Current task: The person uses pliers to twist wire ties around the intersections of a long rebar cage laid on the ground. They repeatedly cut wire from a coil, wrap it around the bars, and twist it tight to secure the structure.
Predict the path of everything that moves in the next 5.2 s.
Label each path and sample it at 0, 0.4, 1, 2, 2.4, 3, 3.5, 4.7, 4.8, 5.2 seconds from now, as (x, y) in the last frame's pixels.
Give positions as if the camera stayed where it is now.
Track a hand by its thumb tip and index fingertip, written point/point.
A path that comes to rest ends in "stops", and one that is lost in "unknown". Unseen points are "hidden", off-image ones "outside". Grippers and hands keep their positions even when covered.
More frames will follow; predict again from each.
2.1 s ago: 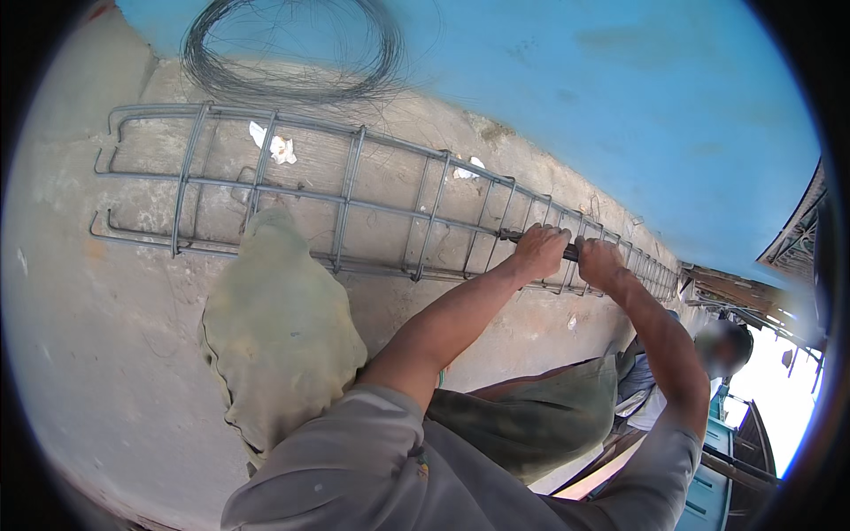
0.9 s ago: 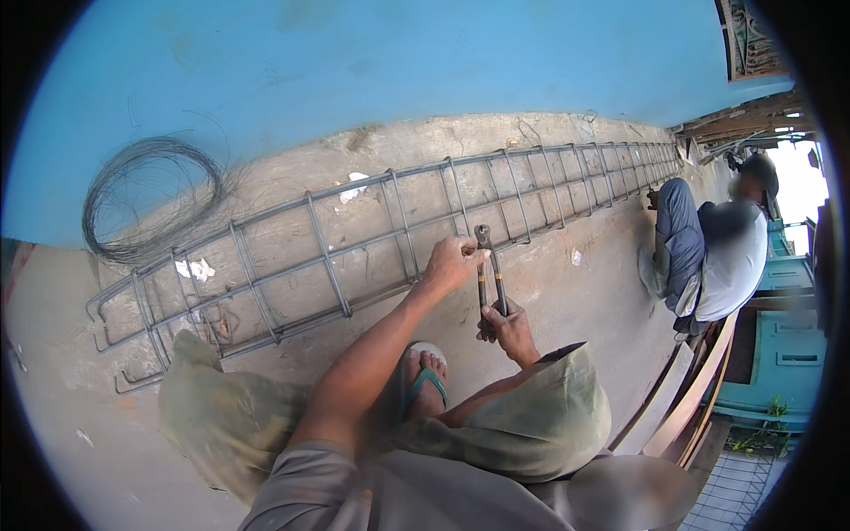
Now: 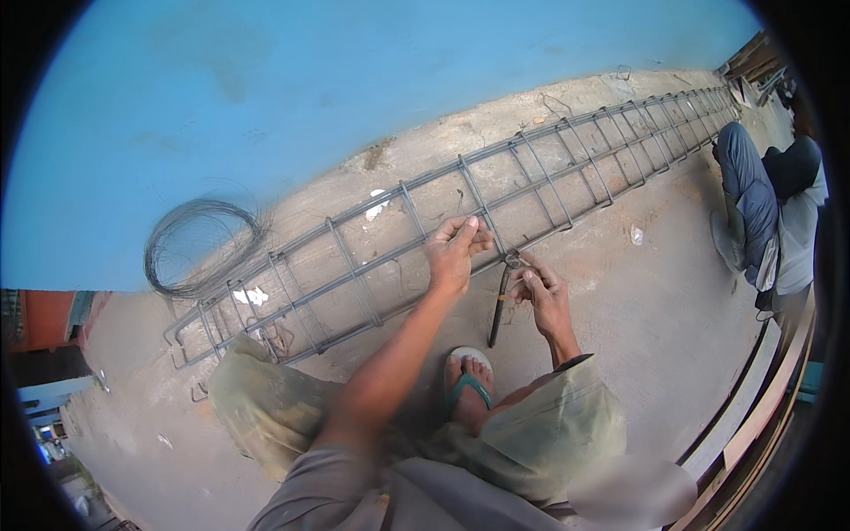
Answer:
short piece of thin tie wire: (502, 250) (518, 257) (497, 257) (462, 248) (413, 191) (406, 189) (401, 193) (405, 189) stops
left hand: (473, 220)/(476, 224) (504, 256)/(502, 261) (495, 262)/(494, 268) (455, 229)/(455, 235) (397, 179)/(389, 182) (395, 173)/(396, 180) (385, 182)/(376, 199) (410, 194)/(403, 184) stops
right hand: (529, 270)/(521, 260) (547, 226)/(538, 229) (505, 253)/(509, 254) (471, 255)/(469, 261) (436, 201)/(436, 201) (418, 201)/(419, 202) (420, 198)/(421, 199) (405, 177)/(420, 176) (408, 176)/(418, 168) (413, 183)/(415, 179)

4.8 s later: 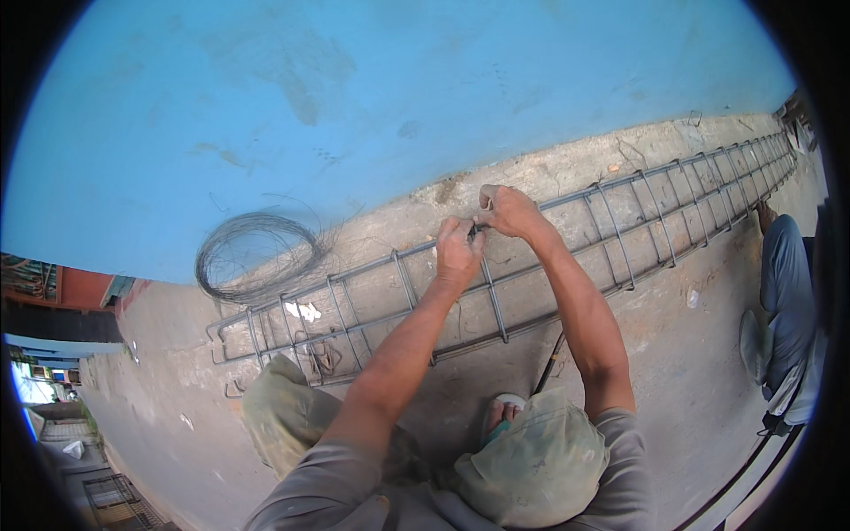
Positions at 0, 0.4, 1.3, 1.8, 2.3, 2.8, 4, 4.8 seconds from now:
black pincer pliers with orange bands: (552, 358) (552, 358) (552, 358) (568, 348) (565, 311) (489, 188) (496, 219) (496, 204)
short piece of thin tie wire: (475, 227) (477, 224) (470, 235) (472, 224) (479, 224) (491, 220) hidden hidden
left hand: (482, 234)/(474, 226) (479, 230)/(473, 229) (482, 228)/(484, 218) (479, 232)/(476, 222) (482, 235)/(481, 222) (488, 230)/(487, 218) (539, 219)/(495, 184) (546, 208)/(528, 183)
right hand: (480, 217)/(490, 209) (484, 225)/(486, 220) (446, 262)/(466, 237) (574, 355)/(580, 353) (568, 322)/(569, 313) (534, 200)/(516, 176) (537, 219)/(546, 215) (549, 196)/(562, 191)

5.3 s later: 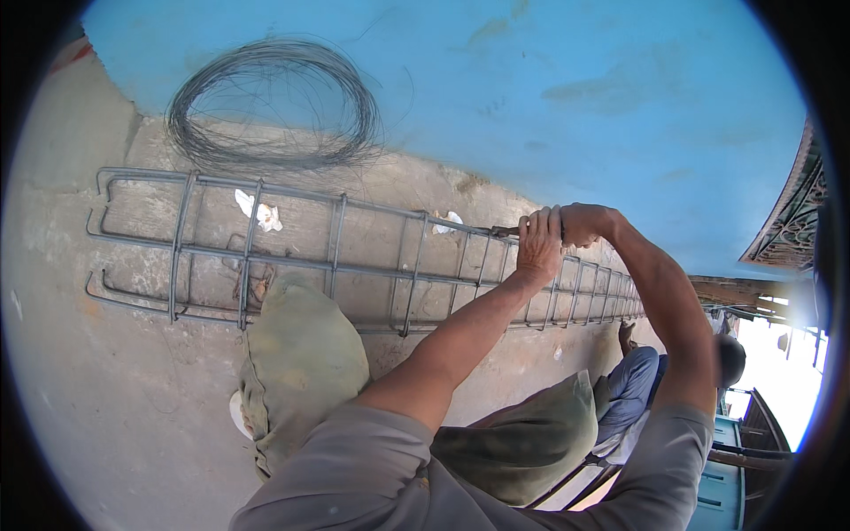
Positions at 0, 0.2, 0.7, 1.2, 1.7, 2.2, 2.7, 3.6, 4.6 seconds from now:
black pincer pliers with orange bands: (531, 234) (531, 233) (545, 239) (548, 250) (540, 248) (541, 240) (539, 239) (515, 280) (515, 280)
long strand of thin tie wire: hidden hidden hidden hidden hidden hidden hidden (391, 145) (443, 102)
left hand: (559, 238)/(555, 218) (552, 239)/(551, 218) (544, 241)/(545, 225) (536, 255)/(544, 239) (525, 250)/(532, 245) (527, 243)/(537, 223) (525, 244)/(535, 228) (352, 173)/(333, 161) (179, 61)/(187, 65)
right hand: (570, 239)/(572, 237) (567, 244)/(568, 229) (564, 256)/(574, 254) (562, 260)/(570, 267) (548, 263)/(557, 254) (547, 235)/(554, 230) (552, 259)/(561, 245) (425, 134)/(425, 119) (517, 136)/(504, 138)

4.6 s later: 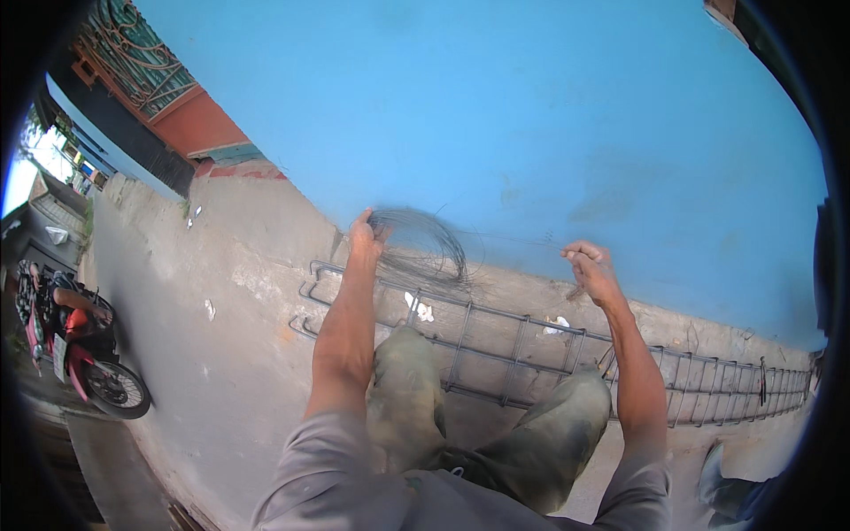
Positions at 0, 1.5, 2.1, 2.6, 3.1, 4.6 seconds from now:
long strand of thin tie wire: (515, 240) (500, 313) (562, 349) (608, 426) (606, 495) (599, 450)
left hand: (366, 208)/(373, 210) (400, 254)/(399, 282) (496, 210)/(526, 226) (672, 305)/(674, 335) (708, 366)/(709, 380) (605, 445)/(602, 445)
right hand: (571, 254)/(563, 257) (585, 366)/(598, 338) (570, 449)/(571, 427) outside outside (594, 456)/(591, 449)

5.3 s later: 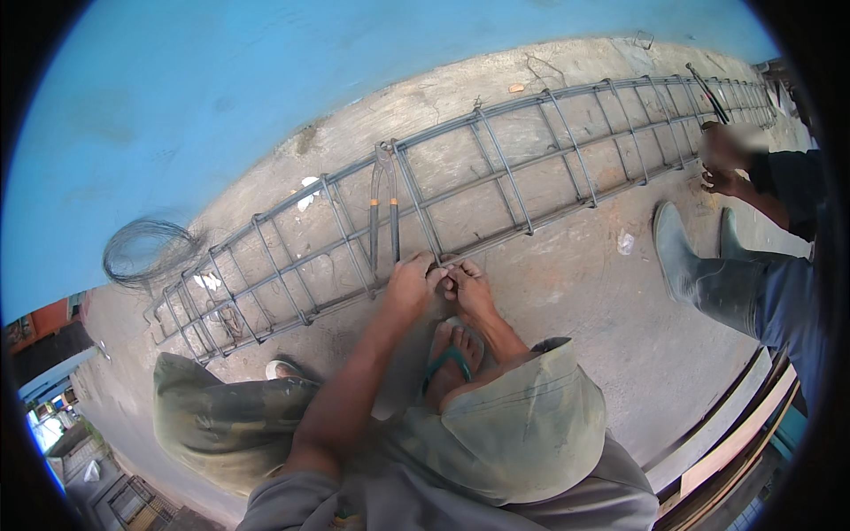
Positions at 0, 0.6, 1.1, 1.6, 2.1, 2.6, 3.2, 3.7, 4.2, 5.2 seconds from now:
long strand of thin tie wire: (442, 271) (456, 260) (448, 267) (443, 268) (446, 263) (448, 265) (452, 275) (457, 266) (464, 257) (450, 264)
left hand: (444, 270)/(434, 262) (456, 254)/(450, 248) (446, 274)/(438, 263) (440, 283)/(436, 268) (436, 261)/(435, 248) (444, 265)/(440, 266) (436, 286)/(444, 267) (444, 269)/(441, 248) (450, 266)/(449, 268) (446, 266)/(446, 262)
right hand: (450, 267)/(444, 265) (453, 265)/(449, 261) (445, 269)/(448, 248) (448, 268)/(446, 255) (451, 267)/(455, 266) (451, 265)/(451, 267) (452, 277)/(455, 268) (470, 264)/(467, 271) (481, 263)/(486, 262) (397, 183)/(431, 162)

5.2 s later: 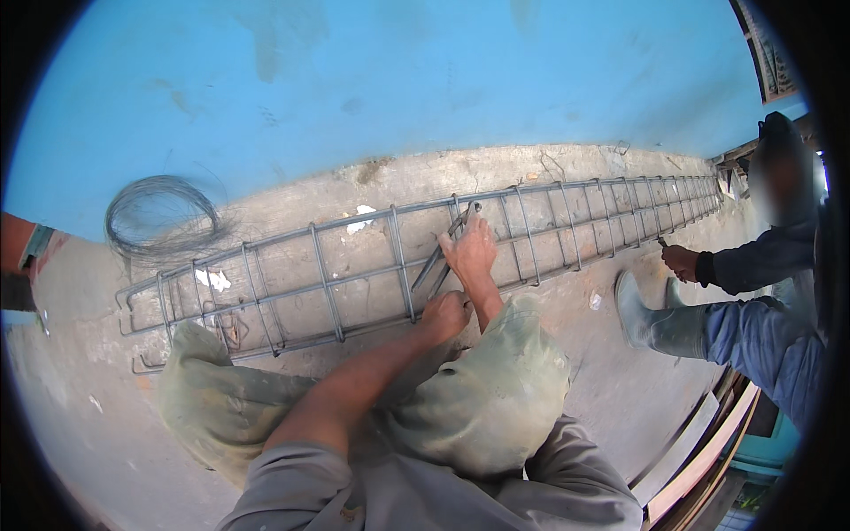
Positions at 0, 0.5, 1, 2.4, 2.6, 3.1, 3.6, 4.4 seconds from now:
black pincer pliers with orange bands: (446, 248) (470, 251) (511, 217) (559, 175) (560, 174) (539, 172) (558, 145) (537, 141)
left hand: (468, 306)/(464, 304) (474, 308)/(471, 308) (476, 307)/(471, 308) (476, 314)/(472, 311) (502, 236)/(508, 225) (563, 175)/(540, 148) (546, 173)/(542, 163) (544, 157)/(533, 151)
right hand: (442, 230)/(471, 220) (478, 231)/(484, 231) (529, 195)/(522, 194) (576, 183)/(566, 175) (575, 169)/(566, 162) (566, 172)/(560, 168) (565, 116)/(561, 111) (531, 98)/(534, 110)

